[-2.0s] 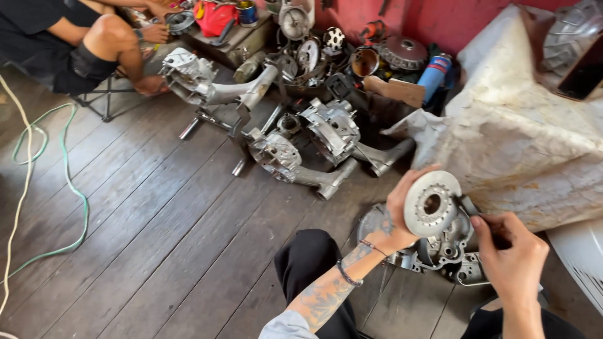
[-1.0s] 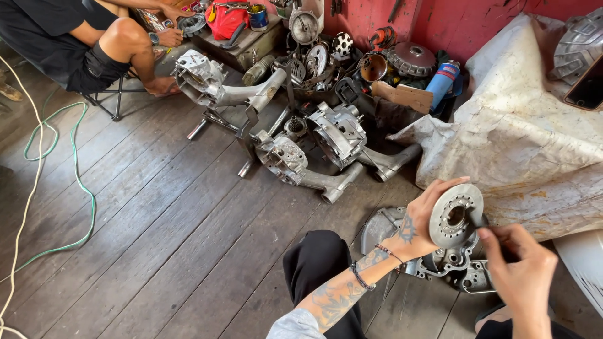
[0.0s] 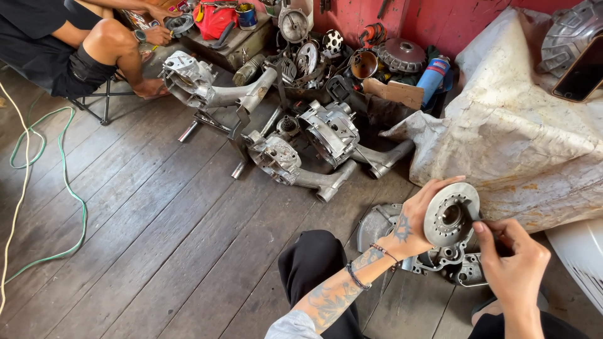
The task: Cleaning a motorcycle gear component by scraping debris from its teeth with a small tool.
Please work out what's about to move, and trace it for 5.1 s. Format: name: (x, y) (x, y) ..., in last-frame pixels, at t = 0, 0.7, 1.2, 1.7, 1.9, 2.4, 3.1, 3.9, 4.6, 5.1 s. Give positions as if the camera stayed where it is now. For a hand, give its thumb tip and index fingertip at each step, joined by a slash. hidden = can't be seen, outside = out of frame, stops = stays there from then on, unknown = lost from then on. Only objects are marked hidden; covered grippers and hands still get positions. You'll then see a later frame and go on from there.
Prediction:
flat dark metal scraping tool: (482, 228) (465, 225) (475, 222) (482, 220) (463, 226) (474, 224) (472, 229) (461, 234) (459, 232) (449, 231)
left hand: (463, 217)/(459, 183) (472, 222)/(463, 178) (468, 215)/(457, 178) (468, 221)/(459, 184) (460, 215)/(456, 175) (462, 222)/(469, 185) (469, 226)/(472, 187) (461, 211)/(469, 183) (466, 213)/(468, 179) (459, 208)/(454, 173)
right hand: (479, 224)/(485, 236) (459, 223)/(464, 228) (471, 218)/(472, 228) (477, 216)/(478, 224) (454, 222)/(455, 234) (470, 223)/(469, 234) (468, 227)/(468, 241) (457, 233)/(463, 248) (456, 235)/(461, 247) (447, 236)/(454, 246)

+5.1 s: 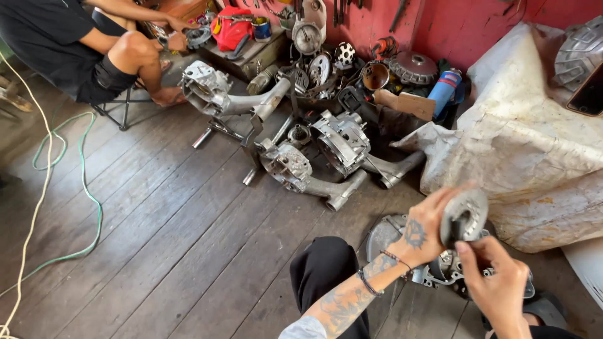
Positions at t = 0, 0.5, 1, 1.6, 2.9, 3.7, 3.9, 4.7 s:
round silver clutch gear plate: (464, 218) (477, 227) (469, 220) (464, 216) (466, 234) (474, 232) (473, 232) (483, 253)
flat dark metal scraping tool: (464, 241) (475, 241) (461, 244) (462, 255) (504, 265) (478, 267) (497, 261) (517, 263)
left hand: (474, 218)/(470, 182) (478, 232)/(489, 194) (468, 222)/(475, 188) (473, 210)/(473, 201) (479, 236)/(478, 207) (489, 235)/(486, 197) (490, 235)/(489, 197) (507, 265)/(509, 232)
right hand: (462, 246)/(469, 256) (474, 245)/(480, 257) (462, 248)/(465, 265) (458, 255)/(464, 263) (502, 261)/(508, 273) (471, 267)/(481, 278) (495, 256)/(499, 273) (506, 255)/(509, 259)

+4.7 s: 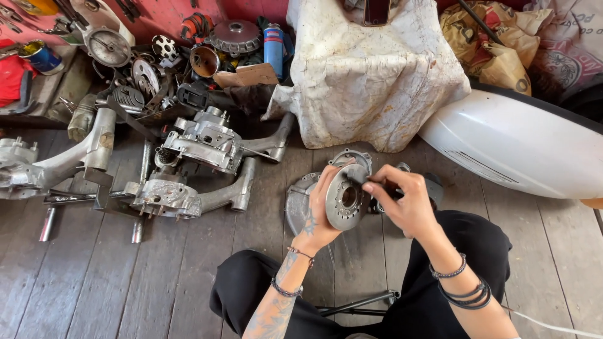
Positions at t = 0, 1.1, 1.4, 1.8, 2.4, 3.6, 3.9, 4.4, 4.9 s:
round silver clutch gear plate: (347, 197) (333, 183) (316, 178) (317, 178) (317, 178) (337, 195) (345, 194) (335, 195) (338, 189)
flat dark metal scraping tool: (375, 186) (346, 200) (342, 202) (344, 206) (340, 204) (355, 192) (361, 193) (386, 167) (384, 150)
left hand: (367, 196)/(354, 168) (349, 191)/(333, 150) (330, 176)/(317, 157) (323, 173)/(309, 143) (330, 172)/(308, 142) (343, 201)/(333, 159) (360, 203)/(341, 161) (346, 185)/(324, 153) (356, 172)/(325, 153)
right hand: (366, 184)/(369, 186) (339, 200)/(343, 204) (338, 202)/(344, 207) (338, 206)/(343, 211) (333, 205)/(339, 209) (341, 188)/(349, 193) (350, 190)/(360, 198) (393, 163)/(380, 168) (349, 175)/(371, 158)

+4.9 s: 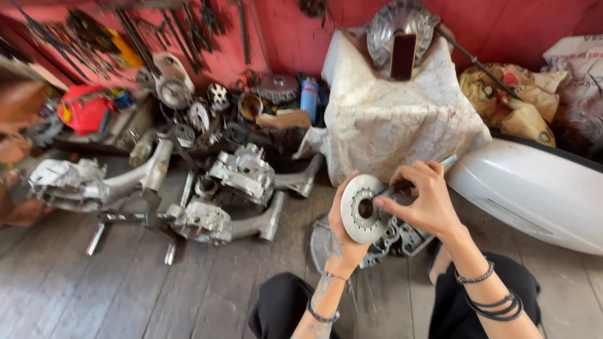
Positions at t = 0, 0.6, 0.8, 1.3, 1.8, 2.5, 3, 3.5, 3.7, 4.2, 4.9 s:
round silver clutch gear plate: (366, 208) (377, 222) (384, 227) (388, 226) (386, 223) (379, 225) (372, 217) (351, 207) (341, 209) (342, 209) (376, 222)
flat dark metal scraping tool: (407, 183) (428, 192) (433, 190) (437, 186) (432, 188) (418, 197) (402, 205) (390, 210) (389, 209) (397, 200) (416, 192)
left hand: (381, 195)/(355, 177) (384, 216)/(377, 191) (395, 220)/(391, 196) (407, 231)/(399, 191) (399, 228)/(396, 192) (383, 230)/(391, 195) (382, 226)/(384, 192) (378, 207)/(345, 173) (377, 206)/(343, 176) (373, 205)/(338, 180) (385, 217)/(378, 193)
right hand: (375, 202)/(395, 189) (394, 233)/(407, 194) (395, 230)/(411, 192) (389, 217)/(416, 179) (381, 220)/(406, 184) (367, 234)/(388, 191) (357, 246)/(370, 204) (347, 249)/(374, 225) (348, 237)/(374, 213) (359, 223)/(383, 203) (376, 210)/(404, 192)

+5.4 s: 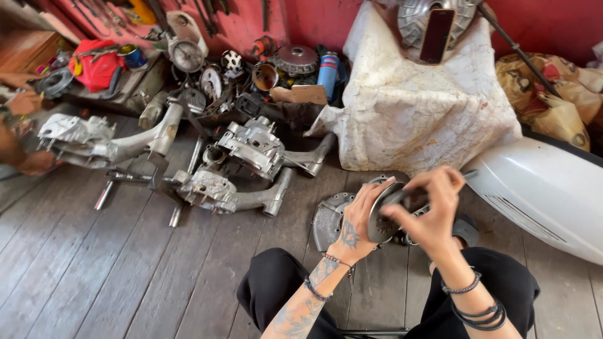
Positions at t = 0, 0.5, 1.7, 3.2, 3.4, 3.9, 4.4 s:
round silver clutch gear plate: (386, 212) (369, 203) (369, 200) (365, 188) (373, 195) (367, 196) (365, 199)
flat dark metal scraping tool: (422, 190) (411, 174) (415, 187) (408, 196) (423, 177) (414, 194) (416, 188)
left hand: (392, 210)/(394, 179) (380, 207)/(366, 172) (383, 210)/(368, 170) (362, 176)/(356, 160) (387, 206)/(365, 164) (382, 205)/(362, 164) (384, 214)/(358, 166)
right hand: (381, 211)/(408, 190) (378, 187)/(405, 176) (385, 200)/(410, 187) (377, 217)/(402, 202) (397, 185)/(422, 176) (377, 214)/(405, 199) (385, 203)/(413, 188)

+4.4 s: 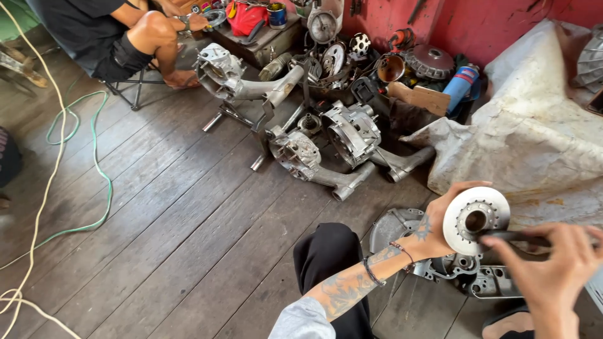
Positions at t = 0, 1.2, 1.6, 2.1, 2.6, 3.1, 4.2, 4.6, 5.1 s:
round silver clutch gear plate: (476, 221) (474, 216) (472, 216) (468, 211) (474, 221) (482, 236) (491, 264) (463, 331) outside
flat dark metal scraping tool: (532, 238) (539, 236) (537, 237) (529, 243) (544, 248) (583, 254) outside outside outside
left hand: (492, 245)/(483, 186) (490, 230)/(477, 182) (488, 228)/(477, 183) (483, 222)/(479, 178) (473, 205)/(487, 191) (487, 222)/(508, 209) (507, 268)/(516, 254) outside/(502, 301) outside
right hand: (484, 237)/(528, 237) (493, 232)/(533, 229) (493, 234)/(532, 230) (484, 241)/(524, 240) (499, 243)/(537, 240) (591, 257)/(564, 256) outside (480, 319)/(487, 297) outside

